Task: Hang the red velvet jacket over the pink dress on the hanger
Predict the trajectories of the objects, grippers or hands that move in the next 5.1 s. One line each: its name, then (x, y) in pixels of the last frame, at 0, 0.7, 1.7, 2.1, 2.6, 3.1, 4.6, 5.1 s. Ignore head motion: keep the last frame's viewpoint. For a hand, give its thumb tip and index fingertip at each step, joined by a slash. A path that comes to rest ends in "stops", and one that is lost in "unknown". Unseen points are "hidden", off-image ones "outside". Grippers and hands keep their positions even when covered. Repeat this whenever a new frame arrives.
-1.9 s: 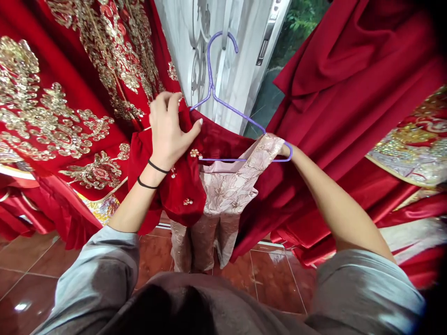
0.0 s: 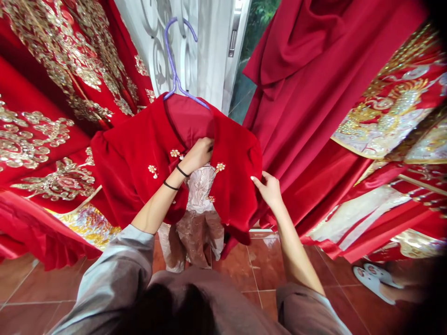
red velvet jacket: (187, 160) (187, 165) (198, 171) (189, 167) (184, 166) (186, 170) (187, 171) (188, 167)
right hand: (254, 175)/(253, 173) (192, 206)/(190, 196) (263, 125)/(244, 132) (197, 185)/(210, 169) (205, 187)/(205, 183) (149, 215)/(149, 186) unknown

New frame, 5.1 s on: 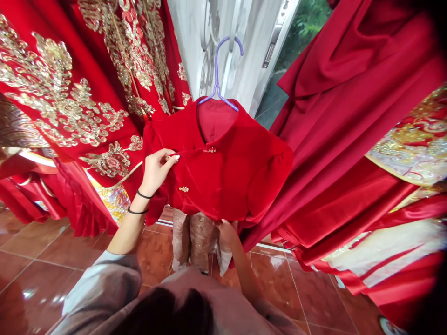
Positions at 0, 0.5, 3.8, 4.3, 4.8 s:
pink brocade dress: (201, 237) (201, 237) (197, 199) (203, 196) (201, 199)
left hand: (178, 156)/(176, 157) (166, 152)/(165, 151) (160, 167)/(153, 175) (170, 173)/(165, 179) (139, 150)/(128, 138)

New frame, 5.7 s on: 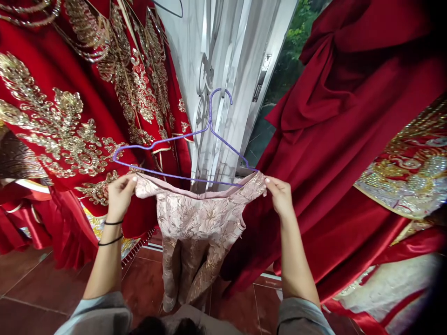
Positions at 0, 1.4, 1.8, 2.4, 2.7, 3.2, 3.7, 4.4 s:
pink brocade dress: (199, 231) (194, 272) (206, 250) (209, 252) (202, 243) (186, 228) (185, 222) (193, 226)
left hand: (138, 179)/(139, 176) (178, 243)/(177, 243) (157, 210)/(153, 203) (138, 214)/(132, 205) (130, 205)/(122, 198) (124, 174)/(119, 170) (119, 161)/(117, 155) (156, 163)/(152, 167)

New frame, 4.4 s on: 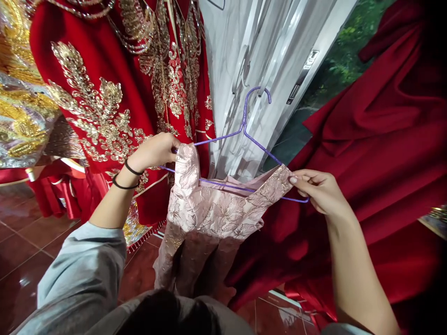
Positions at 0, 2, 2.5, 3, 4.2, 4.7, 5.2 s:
red velvet jacket: hidden hidden hidden (200, 261) (222, 229) (205, 242) (209, 247)

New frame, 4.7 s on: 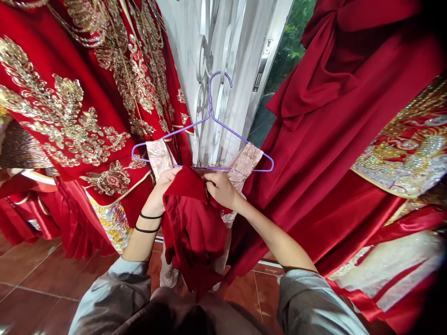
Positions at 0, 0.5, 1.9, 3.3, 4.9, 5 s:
red velvet jacket: (194, 223) (196, 222) (197, 220) (153, 253) (129, 250) (129, 246)
right hand: (206, 184)/(199, 189) (210, 181)/(206, 180) (263, 194)/(254, 183) (154, 245)/(150, 227) (141, 152)/(144, 146) (130, 156)/(143, 157)

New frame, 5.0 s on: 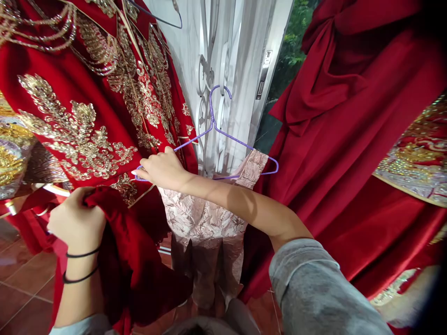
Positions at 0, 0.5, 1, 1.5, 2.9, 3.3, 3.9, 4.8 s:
red velvet jacket: (133, 261) (144, 226) (147, 227) (158, 226) (142, 216) (161, 200) (171, 200) (171, 207)
left hand: (102, 195)/(91, 188) (126, 145)/(118, 142) (127, 144)/(117, 136) (153, 172)/(134, 171) (111, 165)/(96, 178) (190, 199)/(188, 202) (186, 158)/(172, 156) (177, 155)/(177, 149)
right hand: (135, 169)/(148, 169) (138, 168)/(147, 156) (145, 163)/(147, 165) (151, 140)/(147, 147) (166, 158)/(169, 158) (178, 148)/(170, 151) (174, 146)/(164, 140) (215, 164)/(222, 176)

